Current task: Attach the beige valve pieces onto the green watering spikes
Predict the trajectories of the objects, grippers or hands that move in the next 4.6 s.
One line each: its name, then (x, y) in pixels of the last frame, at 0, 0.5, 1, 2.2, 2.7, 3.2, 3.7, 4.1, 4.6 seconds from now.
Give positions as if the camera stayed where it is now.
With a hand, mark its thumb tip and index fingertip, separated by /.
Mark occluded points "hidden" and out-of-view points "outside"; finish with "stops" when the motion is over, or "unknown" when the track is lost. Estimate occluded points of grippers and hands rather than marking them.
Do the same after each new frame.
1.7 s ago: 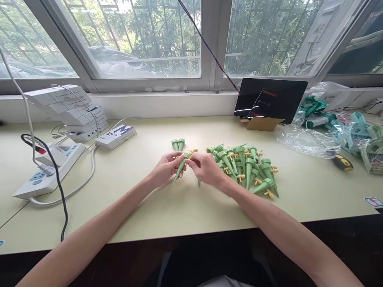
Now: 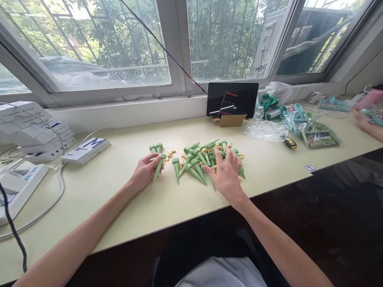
green watering spike with beige valve: (159, 166) (159, 166) (161, 167) (172, 168) (170, 168) (168, 168) (163, 167) stops
pile of green watering spikes: (212, 162) (212, 161) hidden hidden (205, 154) (205, 154) (206, 154) stops
left hand: (163, 157)/(163, 157) (164, 157)/(163, 158) (165, 158)/(165, 159) (171, 162)/(172, 160) (170, 162)/(169, 161) (167, 161)/(166, 161) (163, 159)/(161, 161) stops
right hand: (205, 164)/(215, 150) (207, 174)/(224, 154) unknown

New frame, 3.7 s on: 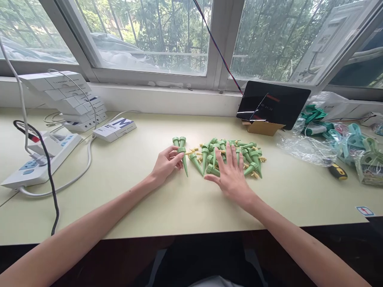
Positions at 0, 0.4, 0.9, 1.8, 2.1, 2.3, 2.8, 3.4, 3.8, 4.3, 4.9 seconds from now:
green watering spike with beige valve: (184, 160) (182, 160) (181, 161) (183, 170) (182, 172) (181, 172) (181, 172) (183, 173) (182, 173) (182, 165) (183, 164)
left hand: (187, 153)/(183, 154) (185, 153)/(181, 154) (184, 153)/(180, 154) (183, 162)/(178, 164) (184, 158)/(177, 163) (172, 146)/(168, 154) (171, 152)/(169, 157) (184, 159)/(176, 164) (182, 162)/(176, 166) (182, 156)/(182, 156) (180, 154)/(183, 152)
right hand: (204, 173)/(215, 147) (185, 140)/(186, 142) (195, 145)/(190, 147) (195, 151)/(193, 153) (194, 151)/(193, 153) (192, 147)/(192, 150) (194, 149)/(191, 151) (194, 149)/(192, 153) (187, 136)/(182, 139) (194, 163)/(190, 163) (197, 158)/(194, 157)

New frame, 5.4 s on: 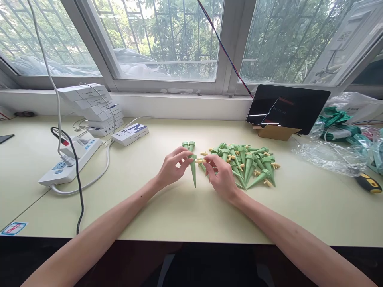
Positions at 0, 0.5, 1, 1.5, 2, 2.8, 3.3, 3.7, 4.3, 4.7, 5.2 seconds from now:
right hand: (205, 162)/(203, 163) (203, 163)/(202, 164) (203, 164)/(203, 170) (202, 165)/(200, 167) (203, 164)/(201, 171) (203, 164)/(200, 164) stops

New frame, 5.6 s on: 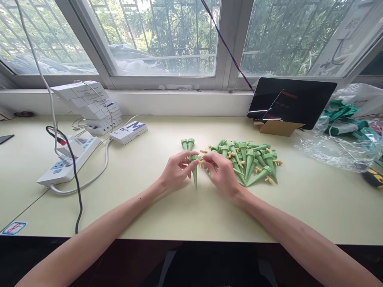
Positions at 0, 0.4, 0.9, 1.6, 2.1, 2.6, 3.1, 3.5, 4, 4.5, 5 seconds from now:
left hand: (199, 162)/(200, 156) (201, 168)/(204, 157) stops

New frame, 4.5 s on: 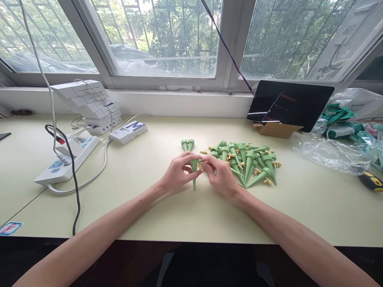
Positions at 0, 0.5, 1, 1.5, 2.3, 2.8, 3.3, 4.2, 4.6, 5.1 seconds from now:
left hand: (202, 170)/(205, 160) (202, 168)/(204, 159) (198, 166)/(195, 166) (197, 166)/(195, 168) (179, 150)/(176, 157) (181, 150)/(186, 145) (184, 152)/(188, 152) (182, 151)/(183, 151) (182, 148)/(180, 146) (185, 150)/(177, 135)
right hand: (204, 164)/(201, 167) (203, 163)/(201, 166) (210, 157)/(207, 161) (209, 158)/(207, 162) (209, 158)/(207, 161) (208, 159)/(206, 164) (207, 161)/(206, 166) stops

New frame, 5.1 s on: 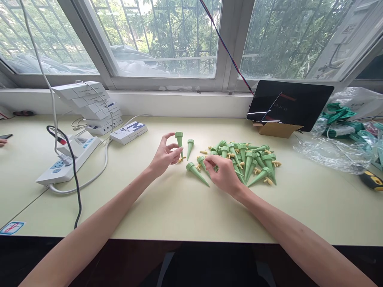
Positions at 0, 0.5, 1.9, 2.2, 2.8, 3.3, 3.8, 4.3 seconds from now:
green watering spike: (180, 143) (173, 151) (178, 159) (178, 159) (176, 155) (188, 166) (190, 167) (195, 165)
beige valve piece: (181, 160) (181, 160) (183, 158) (184, 157) (184, 153) (199, 161) stops
left hand: (185, 150)/(177, 135) (183, 149)/(180, 144) (183, 157)/(182, 154) (184, 157)/(182, 154) (186, 152)/(180, 150) (200, 163)/(195, 155) (202, 165)/(198, 158) (198, 157)/(200, 154)
right hand: (205, 161)/(205, 168) (205, 162)/(205, 168) (204, 163)/(204, 170) (213, 155)/(211, 160) (208, 159)/(207, 164) (201, 165)/(199, 156) (203, 165)/(197, 163) (207, 159)/(201, 155)

